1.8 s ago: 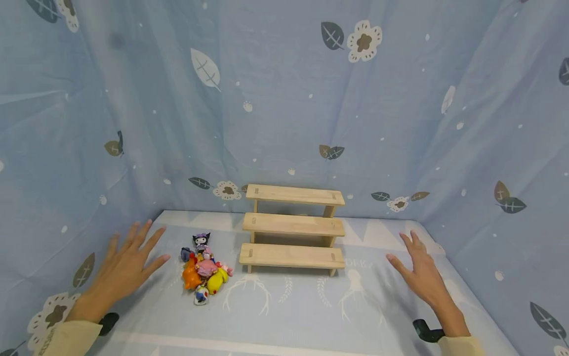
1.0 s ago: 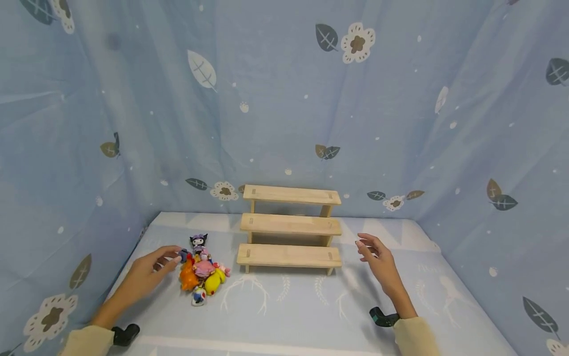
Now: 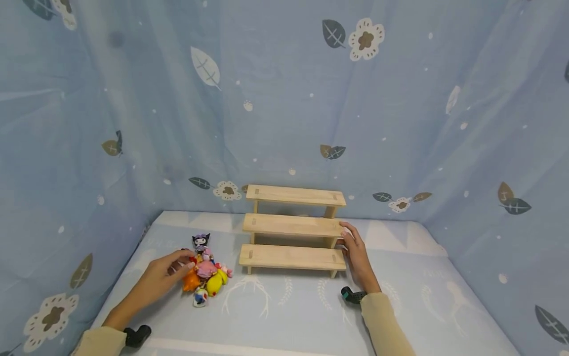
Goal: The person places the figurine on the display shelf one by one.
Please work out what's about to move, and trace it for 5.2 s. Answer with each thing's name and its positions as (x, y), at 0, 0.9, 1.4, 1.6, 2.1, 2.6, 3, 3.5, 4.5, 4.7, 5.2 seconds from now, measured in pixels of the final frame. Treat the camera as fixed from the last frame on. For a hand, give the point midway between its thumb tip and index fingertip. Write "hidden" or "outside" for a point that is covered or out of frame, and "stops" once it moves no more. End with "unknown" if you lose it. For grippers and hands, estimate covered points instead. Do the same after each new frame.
pink figurine: (206, 269) (206, 269) (206, 269) (206, 268) (209, 268) (206, 264) (207, 256) (211, 250) (223, 235) (225, 234) (230, 228)
left hand: (191, 260) (193, 268) (200, 270) (203, 269) (208, 270) (206, 267) (208, 256) (212, 249) (224, 235) (226, 234) (232, 227)

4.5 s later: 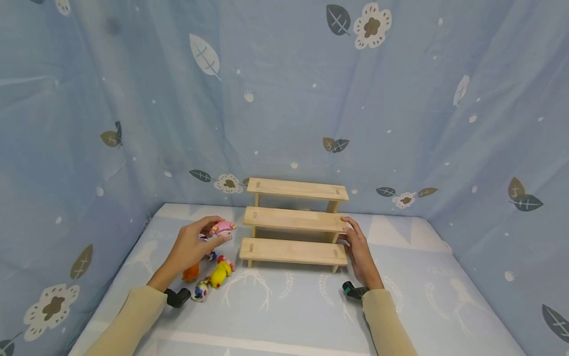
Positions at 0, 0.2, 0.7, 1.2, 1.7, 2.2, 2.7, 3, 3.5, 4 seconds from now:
pink figurine: (223, 229) (226, 228) (230, 222) (237, 212) (246, 201) (268, 195) (290, 193) (304, 193) (323, 193) (328, 189)
left hand: (224, 229) (226, 228) (232, 221) (237, 212) (246, 201) (268, 195) (291, 194) (305, 194) (324, 192) (329, 188)

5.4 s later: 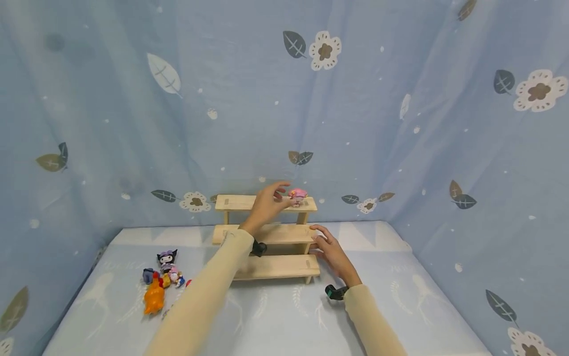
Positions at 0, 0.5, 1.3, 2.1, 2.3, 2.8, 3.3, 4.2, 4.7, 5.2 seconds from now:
left hand: (290, 192) (266, 198) (217, 229) (178, 254) (171, 260) (161, 278) (153, 279) (159, 308) (161, 300) (160, 301)

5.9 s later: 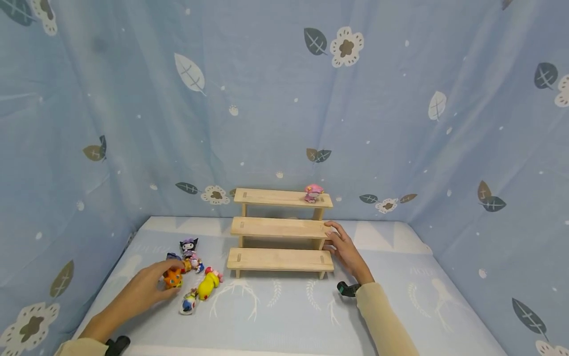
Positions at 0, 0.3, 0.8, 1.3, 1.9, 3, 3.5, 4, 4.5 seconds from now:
orange and yellow figurine: (172, 279) (171, 273) (175, 257) (185, 246) (194, 235) (223, 213) (235, 207) (244, 203) (260, 195)
left hand: (179, 282) (174, 275) (175, 256) (186, 244) (196, 235) (223, 214) (235, 208) (245, 203) (262, 195)

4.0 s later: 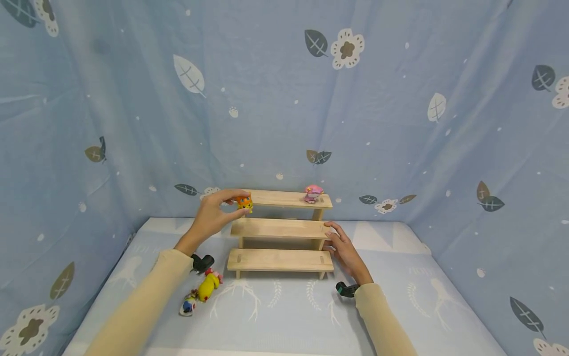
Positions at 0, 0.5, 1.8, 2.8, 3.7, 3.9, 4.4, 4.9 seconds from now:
orange and yellow figurine: (244, 205) (260, 196) (290, 192) stops
left hand: (245, 204) (262, 196) (294, 193) (289, 193) (265, 197) (254, 202) (226, 220) (200, 241)

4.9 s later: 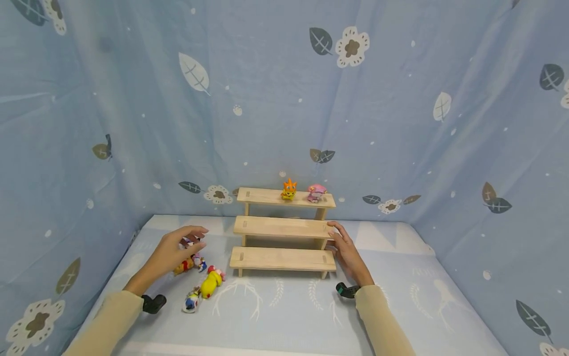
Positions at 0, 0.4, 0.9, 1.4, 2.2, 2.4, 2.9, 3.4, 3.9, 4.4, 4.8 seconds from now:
yellow figurine: (211, 284) (211, 284) (211, 284) (211, 283) (209, 287) (209, 285) (206, 273) (200, 272) (201, 266) (200, 255) (202, 248)
left hand: (204, 239) (199, 259) (209, 280) (210, 287) (209, 291) (210, 289) (208, 276) (204, 275) (203, 267) (204, 255) (204, 246)

